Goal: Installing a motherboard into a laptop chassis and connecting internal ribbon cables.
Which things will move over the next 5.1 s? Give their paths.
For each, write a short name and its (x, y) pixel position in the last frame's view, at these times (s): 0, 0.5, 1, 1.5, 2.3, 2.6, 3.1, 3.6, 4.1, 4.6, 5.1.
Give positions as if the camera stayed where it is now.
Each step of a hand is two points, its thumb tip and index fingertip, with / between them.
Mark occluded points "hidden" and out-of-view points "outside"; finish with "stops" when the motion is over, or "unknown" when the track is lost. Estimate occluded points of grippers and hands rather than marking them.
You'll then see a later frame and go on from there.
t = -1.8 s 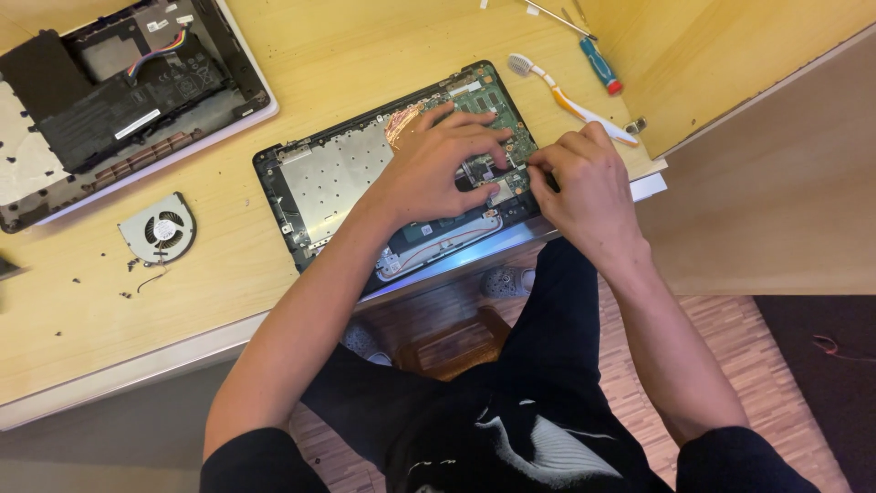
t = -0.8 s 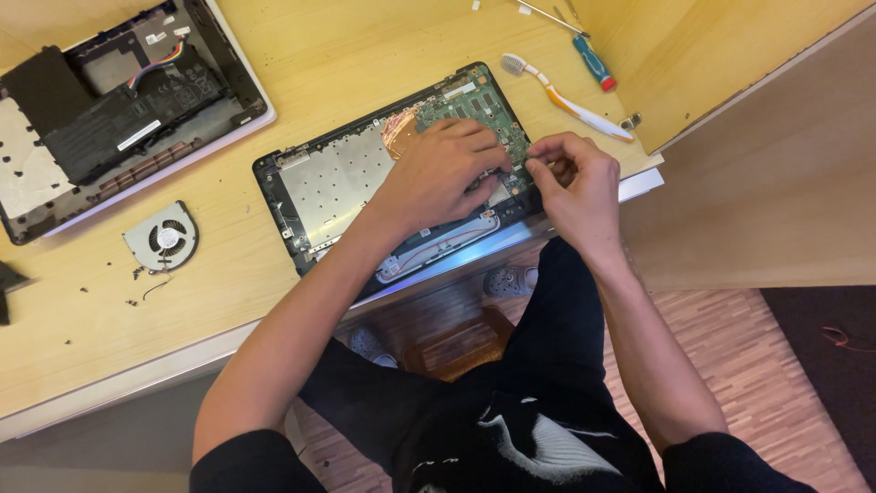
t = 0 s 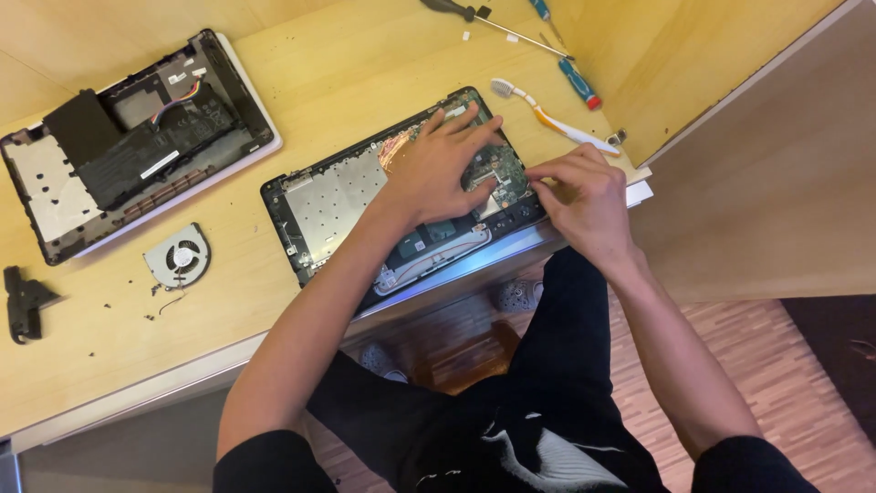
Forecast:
small black internal cable with connector: (516, 178) (500, 184) (500, 186) (500, 190) (502, 187) (503, 191) (503, 184) stops
left hand: (492, 187)/(502, 143) (494, 193)/(503, 179) (497, 193)/(498, 185) (499, 194)/(500, 185) (499, 194)/(498, 186) (499, 195)/(501, 189) (497, 188)/(500, 185) (507, 193)/(501, 181) (510, 191)/(507, 181) (508, 192)/(513, 182) (502, 191)/(507, 182)
right hand: (536, 183)/(526, 174) (505, 187)/(505, 193) (504, 196)/(501, 189) (507, 201)/(502, 193) (513, 199)/(504, 197) (539, 203)/(503, 194) (529, 191)/(509, 186) (521, 195)/(516, 189) (511, 195)/(513, 191) (516, 191)/(518, 191) (511, 185)/(513, 180)

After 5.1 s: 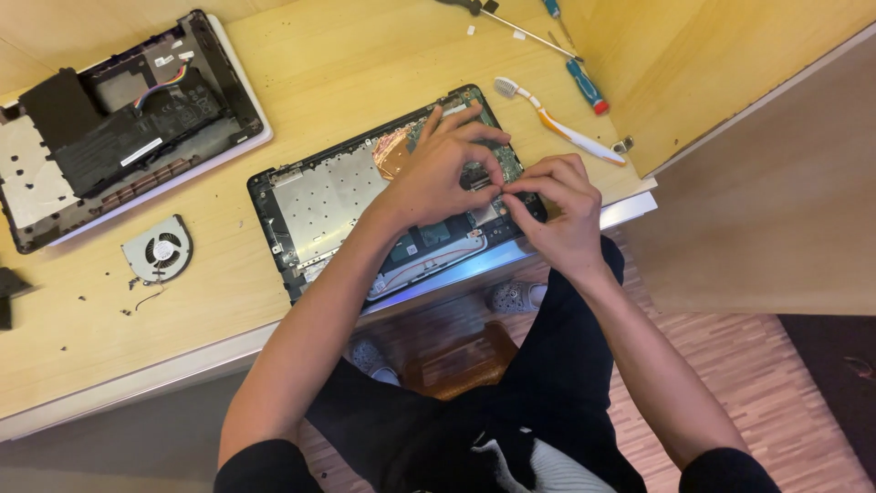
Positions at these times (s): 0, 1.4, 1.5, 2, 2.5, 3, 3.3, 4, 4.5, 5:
left hand: (497, 198)/(502, 188) (499, 193)/(503, 188) (495, 190)/(500, 188) (492, 195)/(496, 188) (492, 194)/(497, 191) (494, 195)/(501, 189) (493, 191)/(503, 185) (492, 193)/(500, 187) (494, 193)/(500, 187) (492, 195)/(514, 165)

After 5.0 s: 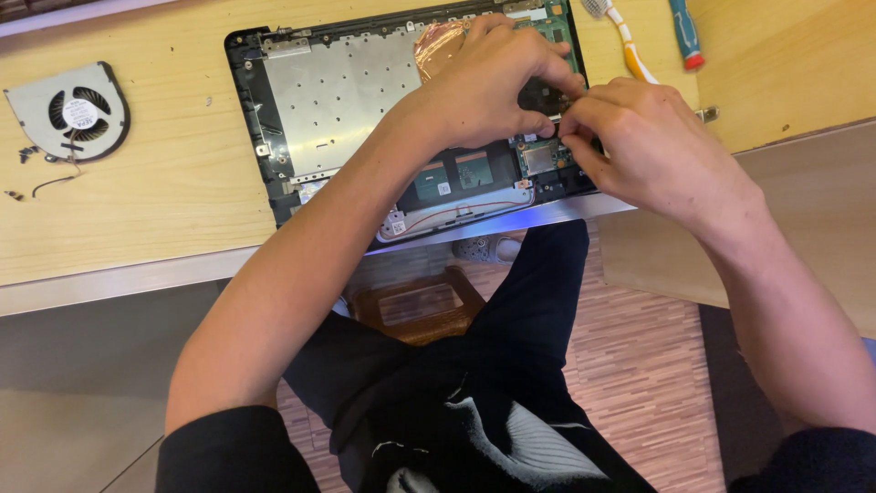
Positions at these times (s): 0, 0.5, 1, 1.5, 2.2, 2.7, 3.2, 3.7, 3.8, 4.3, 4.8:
small black internal cable with connector: (556, 122) (557, 121) (571, 133) stops
left hand: (551, 139)/(593, 107) (552, 139)/(584, 110) (559, 141)/(573, 129) (550, 146)/(587, 106) (554, 150)/(582, 112) (553, 144)/(568, 130) (555, 141)/(571, 133) (560, 145)/(565, 135) (559, 144)/(565, 136) (562, 143)/(566, 137) (562, 143)/(560, 141)
right hand: (567, 135)/(573, 137) (573, 132)/(579, 140) (615, 154)/(619, 152) (598, 153)/(615, 146) (581, 135)/(591, 136) (580, 148)/(586, 142) (579, 146)/(586, 148) (578, 145)/(583, 150) (578, 145)/(583, 150) (579, 144)/(583, 152) (579, 139)/(583, 141)

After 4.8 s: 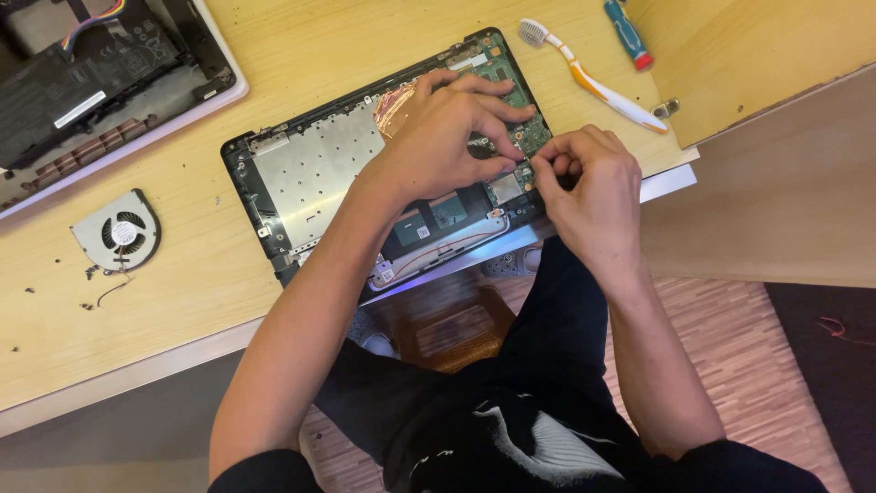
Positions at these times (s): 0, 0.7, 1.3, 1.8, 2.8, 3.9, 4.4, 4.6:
left hand: (521, 168)/(519, 167) (516, 168)/(518, 166) (536, 163)/(534, 145) (524, 164)/(520, 165) (530, 162)/(526, 162) stops
right hand: (538, 161)/(541, 163) (538, 157)/(543, 158) (540, 159)/(534, 146) (533, 165)/(537, 154) (534, 165)/(538, 156) (533, 164)/(534, 153) (539, 162)/(535, 154) (532, 166)/(538, 160)

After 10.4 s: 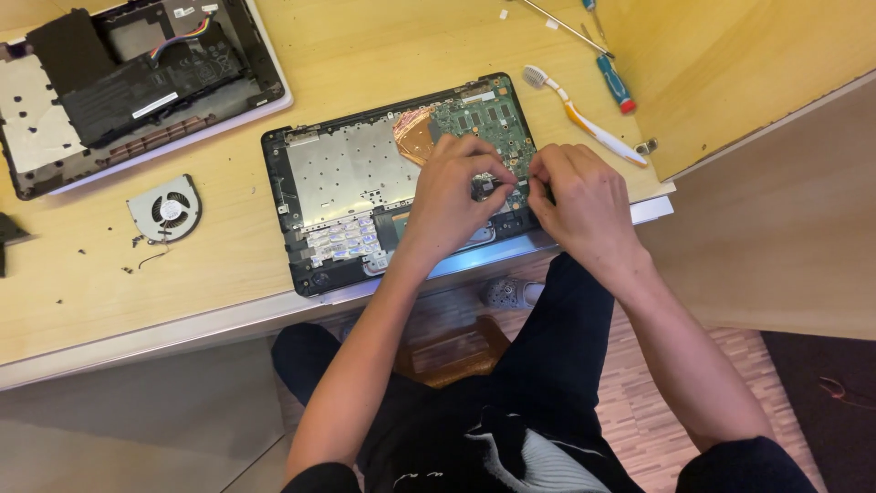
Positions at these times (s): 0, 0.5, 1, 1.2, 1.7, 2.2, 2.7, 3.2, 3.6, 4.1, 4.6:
right hand: (538, 182)/(537, 176) (525, 179)/(552, 183) (524, 182)/(517, 176) (522, 181)/(517, 177) (523, 179)/(523, 179) (534, 197)/(538, 190) (524, 180)/(529, 181) (527, 192)/(526, 183) (526, 192)/(530, 182) (525, 196)/(533, 189) (535, 193)/(531, 188)

